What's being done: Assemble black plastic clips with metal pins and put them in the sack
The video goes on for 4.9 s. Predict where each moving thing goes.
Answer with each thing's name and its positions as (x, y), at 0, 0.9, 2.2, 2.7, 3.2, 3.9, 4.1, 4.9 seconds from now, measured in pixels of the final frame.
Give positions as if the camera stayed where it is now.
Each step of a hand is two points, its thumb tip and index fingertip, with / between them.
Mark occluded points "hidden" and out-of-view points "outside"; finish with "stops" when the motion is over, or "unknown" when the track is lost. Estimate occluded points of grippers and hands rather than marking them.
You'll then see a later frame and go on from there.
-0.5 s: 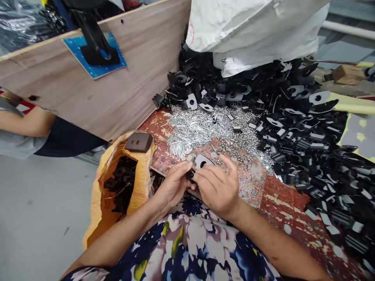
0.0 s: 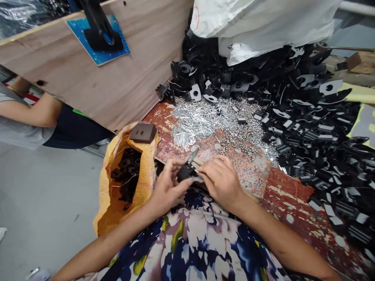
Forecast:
black plastic clip plate with round hole: (187, 170) (176, 173) hidden hidden hidden hidden hidden hidden
green-headed hammer with wooden handle: hidden (204, 172) (235, 175) (235, 175) (235, 175) hidden hidden hidden
black plastic clip plate with round hole: hidden hidden hidden (207, 162) (200, 161) (221, 166) (224, 166) (235, 171)
small black plastic clip piece: hidden hidden hidden hidden (263, 117) (219, 167) (221, 170) (234, 182)
left hand: (190, 178)/(183, 168) (173, 165)/(174, 175) (173, 156)/(170, 158) (200, 152)/(201, 161) (193, 158)/(190, 165) (224, 169)/(220, 174) (224, 172)/(219, 176) (241, 190)/(234, 191)
right hand: (207, 172)/(204, 174) (219, 187)/(210, 171) (289, 111)/(282, 110) (242, 133)/(226, 130) (266, 120)/(257, 119) (225, 169)/(216, 163) (229, 173)/(221, 167) (239, 185)/(236, 188)

